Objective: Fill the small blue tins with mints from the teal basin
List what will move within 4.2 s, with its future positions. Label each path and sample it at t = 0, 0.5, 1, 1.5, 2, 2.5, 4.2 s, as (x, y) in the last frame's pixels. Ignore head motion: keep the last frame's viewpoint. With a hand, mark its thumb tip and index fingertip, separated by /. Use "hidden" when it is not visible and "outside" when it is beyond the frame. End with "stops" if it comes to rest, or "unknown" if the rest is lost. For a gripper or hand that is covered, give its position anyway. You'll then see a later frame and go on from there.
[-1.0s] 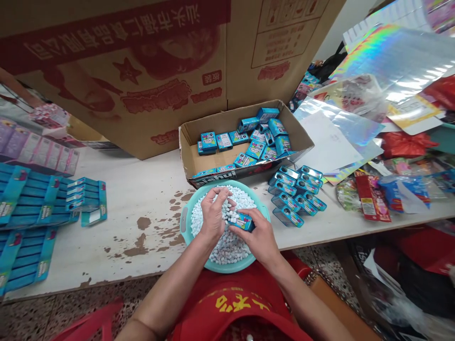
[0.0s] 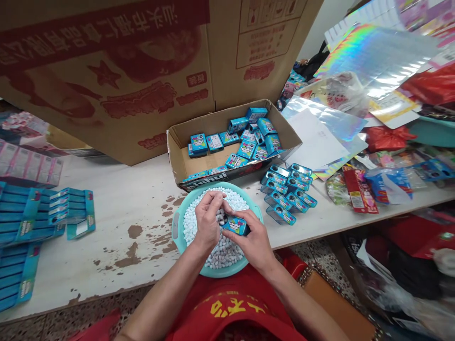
small blue tin: (235, 226) (248, 227) (254, 224) (232, 228) (235, 224) (238, 220) (347, 216)
left hand: (222, 193)/(225, 197) (226, 188)/(229, 190) (228, 202)/(226, 206) (214, 195)/(213, 198) (218, 189)/(219, 200) (227, 189)/(227, 198) (212, 147)/(196, 139)
right hand: (224, 228)/(229, 214) (241, 234)/(247, 218) (247, 229)/(252, 216) (222, 230)/(227, 216) (224, 229)/(229, 214) (227, 228)/(232, 213) (350, 216)/(360, 214)

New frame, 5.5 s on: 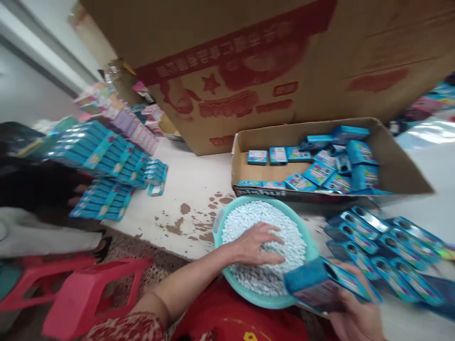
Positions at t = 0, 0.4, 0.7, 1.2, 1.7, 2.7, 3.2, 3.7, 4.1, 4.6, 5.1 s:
small blue tin: (323, 284) (316, 281) (310, 278) (302, 275) (270, 255) (289, 255) (291, 257) (311, 271) (312, 261) (286, 254) (279, 250)
left hand: (279, 256)/(283, 242) (274, 236)/(262, 219) (273, 234)/(267, 222) (259, 215)/(258, 218) (261, 213)/(260, 219) (284, 215)/(280, 218) (283, 214)/(282, 218) (270, 200)/(271, 202) (279, 230)/(275, 226) (271, 215)/(265, 219) (271, 207)/(267, 207)

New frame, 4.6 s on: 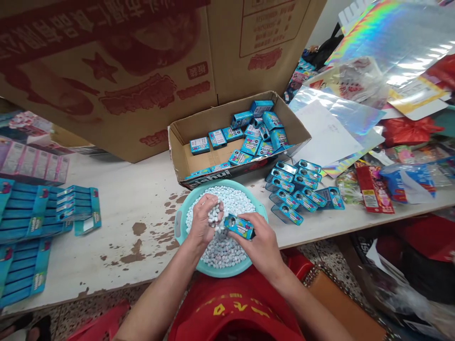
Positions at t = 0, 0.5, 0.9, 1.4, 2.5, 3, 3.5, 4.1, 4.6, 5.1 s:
small blue tin: (239, 226) (232, 226) (234, 222) (234, 222) (264, 226) (328, 217) (327, 213) stops
small blue tin: (199, 145) (199, 145) (199, 145) (199, 145) (199, 145) (201, 143) (211, 145) (274, 230) (260, 232) (232, 230)
left hand: (219, 198)/(217, 204) (214, 192)/(212, 193) (216, 189)/(213, 195) (217, 190)/(218, 200) (224, 199)/(223, 202) (208, 149)/(205, 139) (216, 155)/(211, 134) (220, 202)/(220, 192) (225, 201)/(222, 205) (214, 200)/(210, 201)
right hand: (232, 231)/(237, 219) (223, 230)/(228, 217) (223, 227)/(229, 214) (223, 229)/(228, 214) (255, 239)/(262, 220) (322, 214)/(332, 216) (324, 221)/(364, 223) (278, 223)/(282, 214) (256, 224)/(261, 216) (224, 233)/(228, 219)

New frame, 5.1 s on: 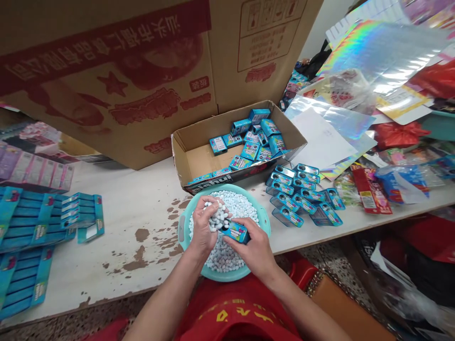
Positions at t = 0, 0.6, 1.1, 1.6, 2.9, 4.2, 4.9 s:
small blue tin: (235, 232) (234, 228) (238, 227) (236, 227) (247, 227) (233, 225) (234, 221)
left hand: (218, 203)/(213, 204) (219, 194)/(216, 200) (220, 193)/(218, 198) (223, 191)/(223, 195) (220, 190)/(222, 192) (214, 195)/(212, 199) (222, 191)/(219, 195)
right hand: (227, 235)/(231, 221) (223, 231)/(228, 219) (227, 230)/(230, 216) (228, 230)/(231, 216) (237, 232)/(243, 217) (226, 228)/(228, 215) (227, 225)/(229, 212)

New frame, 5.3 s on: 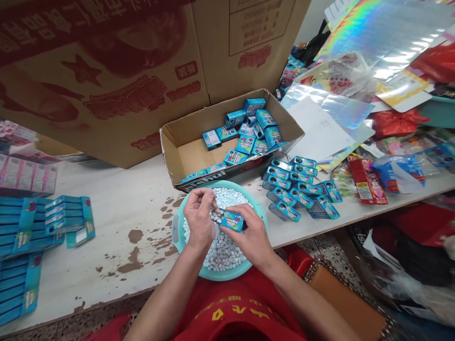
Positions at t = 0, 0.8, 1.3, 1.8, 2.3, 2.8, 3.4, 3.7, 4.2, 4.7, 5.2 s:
small blue tin: (231, 221) (232, 218) (230, 217) (319, 234) (307, 215) (311, 214) stops
small blue tin: (235, 158) (235, 158) (235, 158) (235, 158) (237, 153) (236, 187) (258, 233) (269, 228) (257, 226) (231, 231) (231, 228)
left hand: (214, 189)/(212, 194) (213, 191)/(211, 197) (223, 191)/(219, 196) (221, 183)/(222, 183) (238, 155)/(230, 150) (228, 176)/(228, 178) (249, 231)/(250, 223) (230, 200)/(231, 196) (224, 201)/(221, 208) (213, 200)/(211, 205) (216, 194)/(214, 202)
right hand: (222, 224)/(224, 210) (226, 224)/(231, 209) (221, 225)/(228, 209) (313, 236)/(320, 227) (308, 213)/(315, 210) (287, 221)/(303, 209) (249, 235)/(258, 212) (266, 225)/(273, 212) (248, 226)/(255, 216) (222, 234)/(229, 222) (221, 232)/(228, 220)

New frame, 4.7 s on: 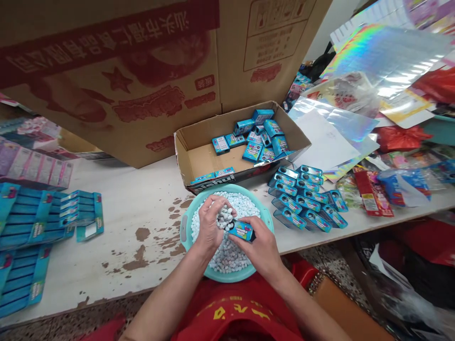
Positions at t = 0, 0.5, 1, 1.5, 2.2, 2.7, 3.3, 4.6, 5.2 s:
small blue tin: (241, 230) (241, 228) (241, 227) (241, 228) (255, 230) (257, 228) (241, 230) stops
left hand: (226, 199)/(223, 205) (229, 194)/(226, 201) (234, 197)/(231, 204) (229, 194)/(233, 199) (216, 191)/(219, 194) (239, 207)/(235, 207) (230, 199)/(227, 203) (233, 195)/(233, 202) (226, 196)/(227, 203)
right hand: (232, 233)/(239, 222) (231, 231)/(238, 220) (232, 231)/(237, 221) (234, 230)/(240, 219) (247, 233)/(254, 220) (251, 229)/(259, 219) (235, 233)/(240, 223) (237, 229)/(243, 220) (233, 231)/(241, 219)

